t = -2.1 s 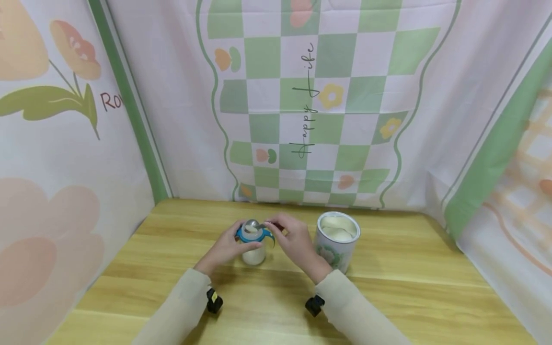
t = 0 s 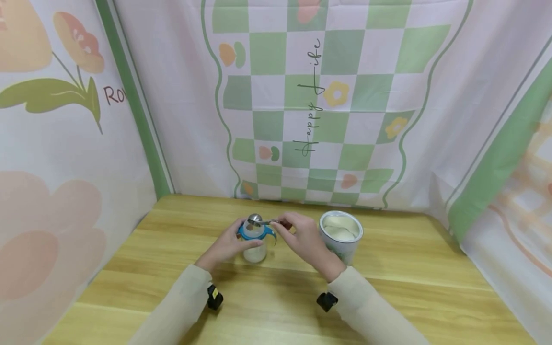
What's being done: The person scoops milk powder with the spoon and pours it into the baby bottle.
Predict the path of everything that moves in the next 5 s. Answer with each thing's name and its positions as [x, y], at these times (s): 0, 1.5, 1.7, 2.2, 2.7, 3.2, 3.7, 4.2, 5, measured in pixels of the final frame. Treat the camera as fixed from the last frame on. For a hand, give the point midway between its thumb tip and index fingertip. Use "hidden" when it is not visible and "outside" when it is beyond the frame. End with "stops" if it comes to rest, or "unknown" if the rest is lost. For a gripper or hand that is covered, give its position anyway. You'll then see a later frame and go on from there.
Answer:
metal measuring spoon: [264, 222] [288, 214] [295, 214] [317, 211] [335, 211] [343, 217] [347, 223] [347, 226] [342, 230]
left hand: [270, 229] [270, 229] [270, 229] [270, 229] [276, 223] [290, 216] [313, 219] [334, 227] [350, 229]
right hand: [284, 225] [314, 207] [321, 206] [344, 204] [362, 205] [369, 210] [367, 217] [363, 222] [357, 227]

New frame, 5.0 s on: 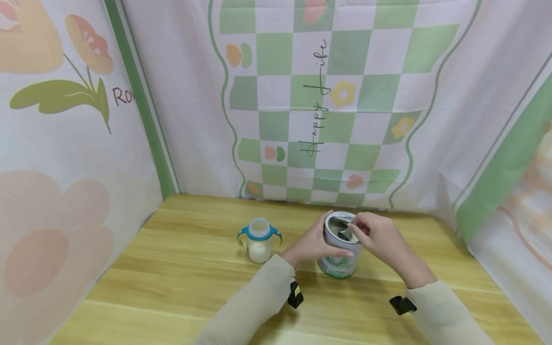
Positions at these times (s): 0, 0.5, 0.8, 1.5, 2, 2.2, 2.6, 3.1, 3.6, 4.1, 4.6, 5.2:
metal measuring spoon: [348, 231] [347, 232] [342, 233] [350, 226] [353, 225] [353, 225] [352, 224] [357, 226] [359, 225] [360, 223] [357, 219] [349, 215]
left hand: [356, 229] [358, 230] [358, 230] [357, 231] [357, 231] [358, 231] [357, 231] [356, 231] [355, 230] [356, 230] [352, 227] [341, 221]
right hand: [363, 228] [358, 231] [353, 233] [369, 219] [375, 218] [376, 218] [379, 216] [386, 219] [388, 217] [389, 216] [385, 213] [376, 208]

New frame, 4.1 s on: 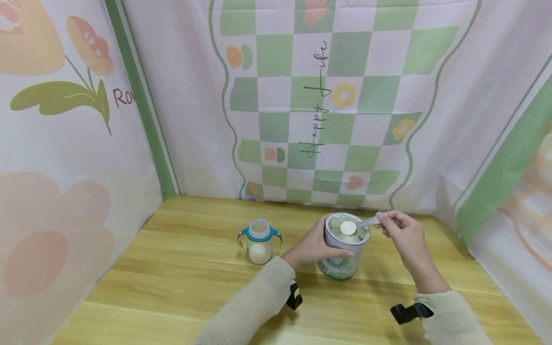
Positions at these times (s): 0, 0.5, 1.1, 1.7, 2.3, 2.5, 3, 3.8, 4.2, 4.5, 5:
metal measuring spoon: [360, 224] [357, 221] [349, 216] [331, 212] [311, 211] [302, 211] [283, 212] [271, 216] [269, 222] [268, 225] [268, 229]
left hand: [356, 232] [353, 228] [341, 222] [323, 217] [295, 211] [289, 215] [279, 226] stops
right hand: [389, 217] [386, 214] [376, 209] [359, 204] [338, 201] [328, 201] [309, 203] [297, 210] [291, 217] [288, 223] [286, 234]

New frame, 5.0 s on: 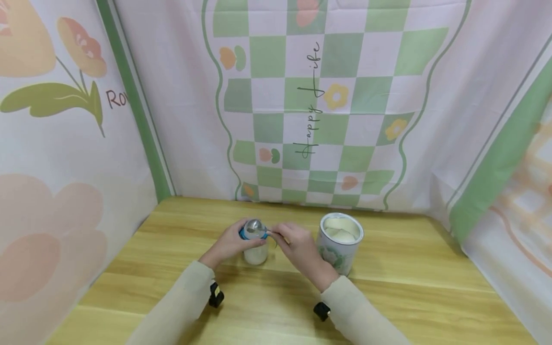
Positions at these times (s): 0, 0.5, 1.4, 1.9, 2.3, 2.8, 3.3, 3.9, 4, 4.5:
metal measuring spoon: [262, 229] [262, 230] [263, 229] [263, 224] [266, 222] [277, 216] [297, 212] [326, 209] [331, 209] [345, 216]
right hand: [280, 234] [282, 241] [284, 238] [285, 227] [291, 221] [303, 213] [323, 208] [354, 206] [359, 206] [374, 211]

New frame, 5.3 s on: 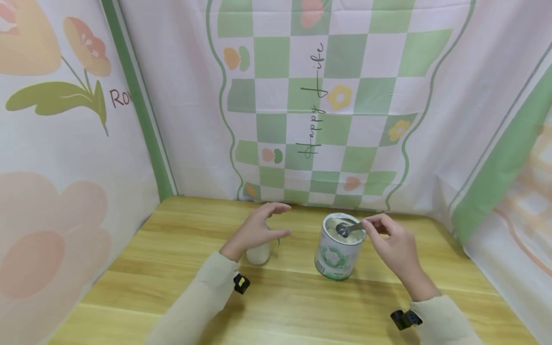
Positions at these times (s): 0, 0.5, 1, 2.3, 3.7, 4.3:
left hand: [303, 220] [325, 227] [340, 230] [353, 230] stops
right hand: [377, 223] [378, 226] [369, 227] [363, 235] [361, 223] [372, 220]

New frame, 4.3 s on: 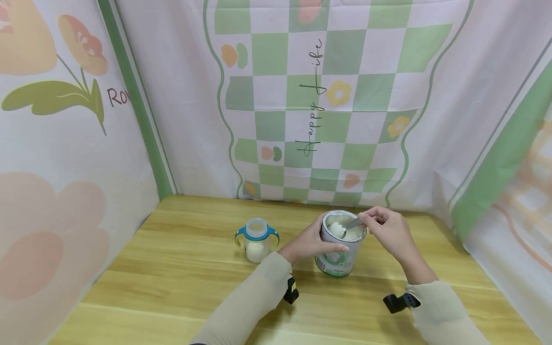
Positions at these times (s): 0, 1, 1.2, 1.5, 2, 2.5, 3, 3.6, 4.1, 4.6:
metal measuring spoon: [348, 225] [347, 224] [349, 223] [349, 222] [351, 221] [351, 217] [350, 213] [336, 209] [321, 209] [302, 208]
right hand: [372, 217] [374, 217] [377, 216] [378, 217] [379, 214] [380, 211] [378, 206] [366, 203] [350, 201] [331, 200]

